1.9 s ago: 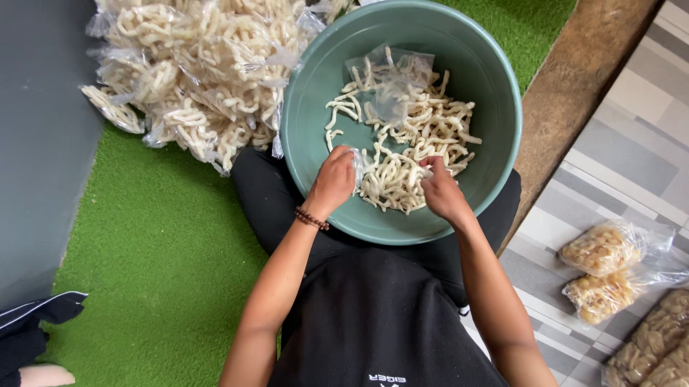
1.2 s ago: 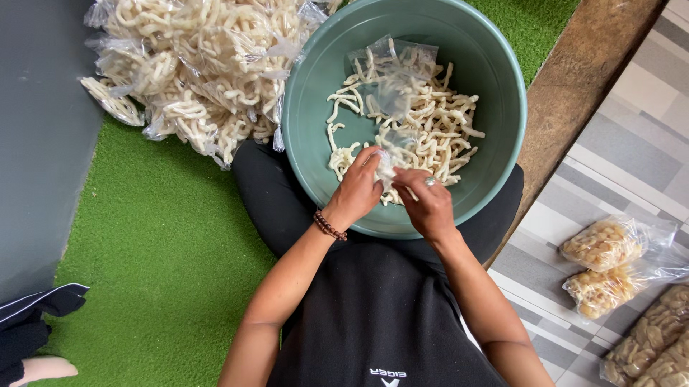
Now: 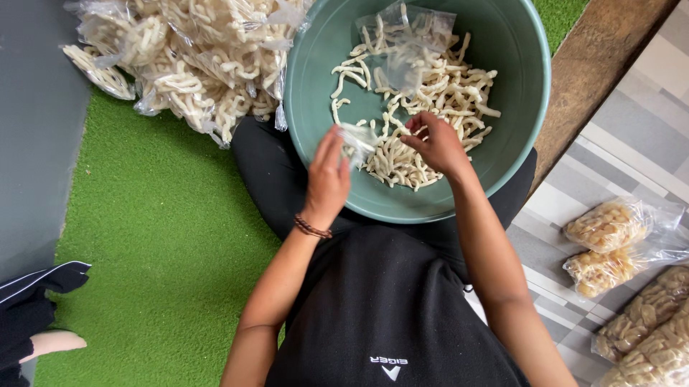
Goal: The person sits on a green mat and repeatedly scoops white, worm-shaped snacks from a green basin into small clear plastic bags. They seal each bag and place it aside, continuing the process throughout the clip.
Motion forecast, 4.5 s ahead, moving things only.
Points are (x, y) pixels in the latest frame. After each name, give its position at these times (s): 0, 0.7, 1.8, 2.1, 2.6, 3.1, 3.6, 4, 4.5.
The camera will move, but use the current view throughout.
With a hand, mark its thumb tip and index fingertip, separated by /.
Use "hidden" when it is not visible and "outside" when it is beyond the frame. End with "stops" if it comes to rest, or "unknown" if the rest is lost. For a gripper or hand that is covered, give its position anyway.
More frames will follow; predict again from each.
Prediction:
small clear plastic snack bag: (356, 143) (363, 153) (386, 152) (380, 148) (382, 156) (342, 155) (349, 155) (373, 151) (376, 155)
left hand: (345, 157)/(342, 134) (355, 160)/(357, 140) (379, 176)/(393, 155) (382, 181)/(395, 155) (382, 190)/(394, 168) (339, 167)/(342, 146) (342, 164)/(346, 143) (372, 162)/(374, 139) (376, 166)/(379, 140)
right hand: (401, 142)/(408, 133) (408, 174)/(410, 132) (392, 170)/(408, 157) (387, 171)/(400, 162) (391, 177)/(400, 162) (402, 131)/(406, 111) (404, 146)/(404, 119) (412, 156)/(415, 129) (420, 154)/(425, 127)

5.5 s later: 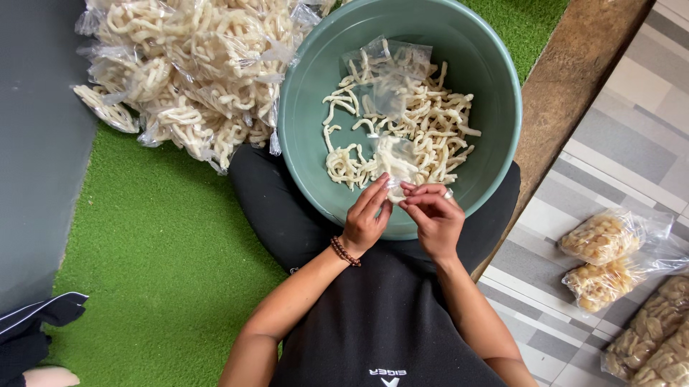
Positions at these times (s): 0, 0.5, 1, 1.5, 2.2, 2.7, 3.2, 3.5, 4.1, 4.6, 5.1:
small clear plastic snack bag: (394, 163) (386, 167) (389, 172) (381, 193) (348, 177) (350, 184) (343, 182) (329, 171) (321, 166) (329, 163) (375, 176)
left hand: (389, 199)/(388, 182) (381, 196)/(374, 185) (392, 211)/(400, 206) (392, 218)/(401, 216) (339, 181)/(342, 161) (338, 187)/(343, 172) (332, 187)/(333, 172) (315, 179)/(316, 160) (307, 172)/(306, 154) (322, 167)/(323, 149) (382, 173)/(376, 168)
right hand: (403, 204)/(408, 199) (395, 212)/(394, 205) (404, 199)/(411, 199) (397, 192)/(409, 184) (379, 163)/(376, 159) (382, 166)/(376, 161) (421, 159)/(426, 162) (426, 165)/(432, 158) (347, 173)/(363, 159) (389, 167)/(396, 175) (392, 170)/(397, 168)

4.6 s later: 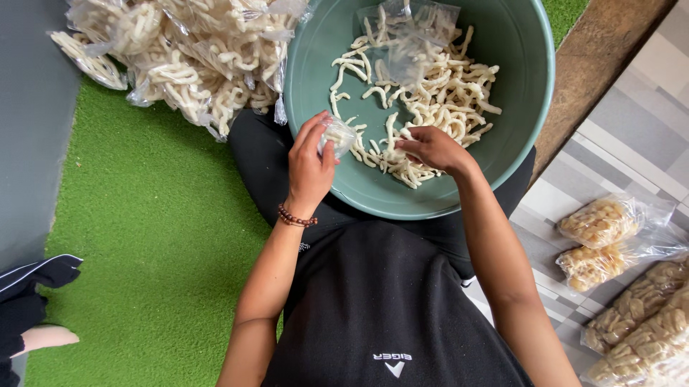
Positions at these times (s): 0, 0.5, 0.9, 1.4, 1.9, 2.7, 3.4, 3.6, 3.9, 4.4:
small clear plastic snack bag: (337, 135) (384, 153) (379, 148) (374, 143) (370, 138) (387, 155) (390, 155) (400, 159) (394, 152) (392, 152)
left hand: (330, 140)/(332, 120) (392, 150)/(385, 144) (389, 136)/(386, 142) (391, 134)/(389, 145) (364, 121)/(359, 136) (382, 170)/(396, 147) (402, 179)/(415, 153) (405, 178)/(419, 153) stops
right hand: (398, 144)/(404, 152) (403, 148)/(407, 145) (394, 148)/(399, 144) (398, 140)/(406, 143) (432, 133)/(434, 133) (407, 180)/(413, 168) (423, 181)/(421, 169) (427, 183)/(424, 171) (412, 173)/(418, 160) (405, 169)/(409, 160)

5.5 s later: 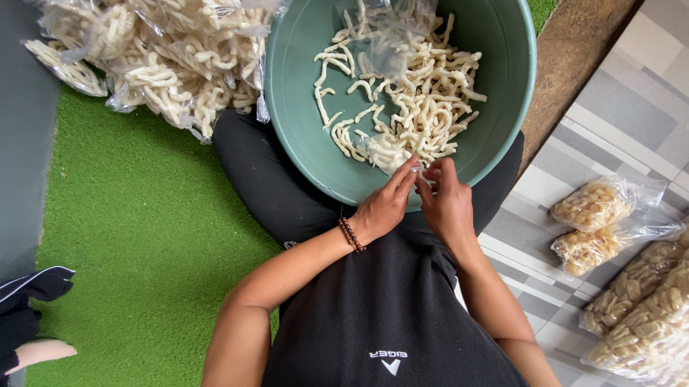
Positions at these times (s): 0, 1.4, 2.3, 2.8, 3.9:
small clear plastic snack bag: (388, 154) (373, 160) (345, 166) (358, 171) (399, 143)
left hand: (404, 193)/(414, 168) (398, 195)/(408, 172) (395, 200)/(412, 177) (394, 204)/(411, 183) (400, 169)/(414, 117)
right hand: (420, 179)/(429, 174) (397, 170)/(394, 176) (387, 168)/(391, 165) (376, 183)/(381, 172) (407, 146)/(412, 166)

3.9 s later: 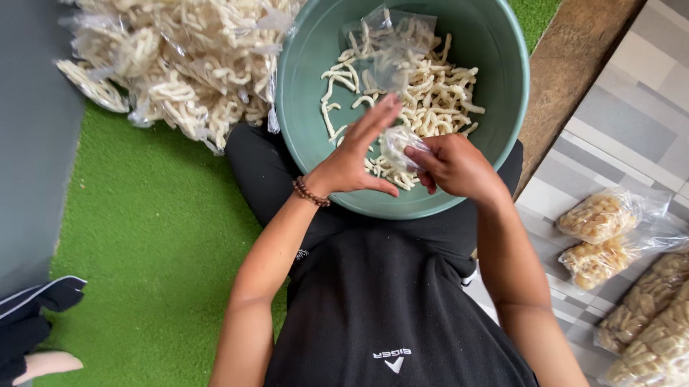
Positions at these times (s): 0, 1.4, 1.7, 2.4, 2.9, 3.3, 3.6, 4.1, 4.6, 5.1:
small clear plastic snack bag: (402, 148) (397, 180) (395, 183) (435, 168) (419, 160) (423, 136) (416, 125) (423, 156) (445, 149) (425, 146)
left hand: (403, 173)/(414, 122) (410, 148)/(423, 144) (413, 160)/(426, 137) (451, 158)/(452, 162) (426, 132)/(412, 156) (418, 148)/(409, 158) (411, 156)/(403, 158) (421, 169)/(403, 168) (414, 160)/(408, 169) (411, 163)/(410, 176)
right hand: (409, 151)/(415, 170) (430, 113)/(431, 139) (427, 132)/(427, 153) (454, 117)/(450, 131) (477, 104)/(471, 97) (474, 103)/(461, 112) (421, 141)/(430, 139) (437, 105)/(432, 131) (442, 136)/(423, 148) (432, 145)/(416, 137)

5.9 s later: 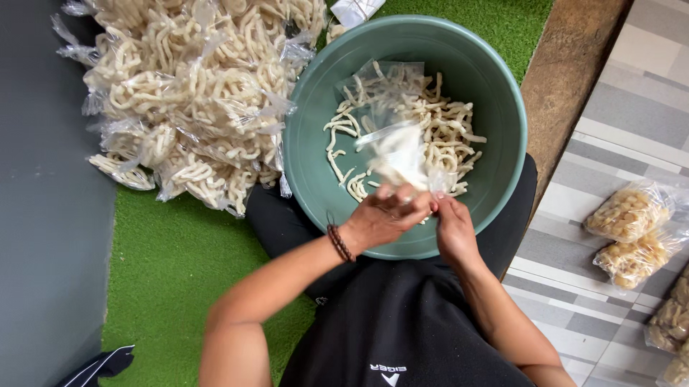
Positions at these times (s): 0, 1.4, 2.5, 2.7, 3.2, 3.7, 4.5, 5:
small clear plastic snack bag: (399, 156) (392, 176) (389, 185) (386, 185) (402, 234) (396, 234) (393, 239) (395, 242)
left hand: (417, 214)/(429, 208) (391, 209)/(401, 219) (389, 224)/(394, 210) (390, 225)/(396, 212) (411, 250)/(409, 238) (400, 233)/(396, 229) (400, 254)/(400, 244) (406, 246)/(404, 236)
right hand: (439, 196)/(425, 206) (397, 209)/(398, 214) (395, 224)/(390, 214) (400, 222)/(395, 216) (417, 252)/(412, 242) (405, 243)/(406, 230) (410, 240)/(412, 242) (411, 232)/(413, 238)

